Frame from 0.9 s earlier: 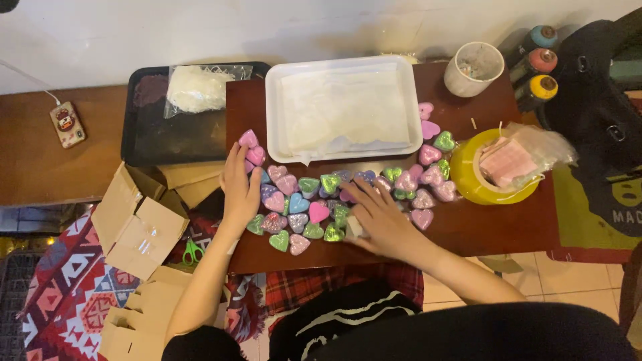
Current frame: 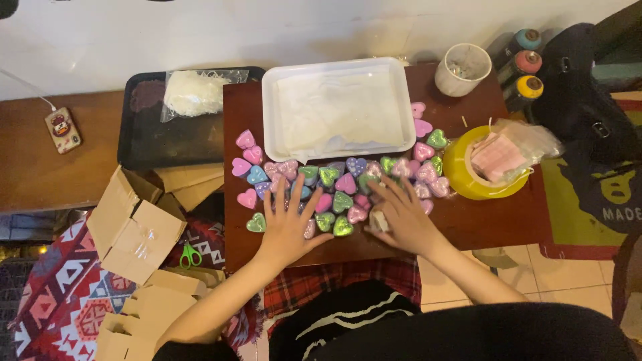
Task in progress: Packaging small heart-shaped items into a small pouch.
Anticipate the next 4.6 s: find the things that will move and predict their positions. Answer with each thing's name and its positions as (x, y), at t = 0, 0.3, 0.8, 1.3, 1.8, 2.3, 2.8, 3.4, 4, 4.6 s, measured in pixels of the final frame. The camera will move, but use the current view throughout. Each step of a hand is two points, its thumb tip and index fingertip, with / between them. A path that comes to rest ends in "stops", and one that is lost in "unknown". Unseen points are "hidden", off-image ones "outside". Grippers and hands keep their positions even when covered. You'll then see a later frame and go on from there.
crumpled tissue: (378, 220) (387, 203) (414, 195) (424, 156) (398, 148) (353, 179) (388, 152) (482, 100) (464, 124) (472, 123)
left hand: (331, 235)/(320, 189) (336, 242)/(319, 187) (344, 243)/(334, 193) (356, 246)/(360, 196) (359, 235)/(359, 185) (344, 183)/(345, 173) (346, 189)/(348, 171) (346, 189)/(347, 169) (324, 173)/(321, 150) (321, 170)/(314, 147)
right hand: (367, 232)/(375, 209) (370, 221)/(381, 194) (402, 193)/(425, 151) (421, 135)/(436, 131) (419, 127)/(404, 126) (357, 181)/(348, 161) (392, 154)/(389, 142) (494, 98)/(504, 92) (464, 112)/(480, 109) (471, 115)/(481, 102)

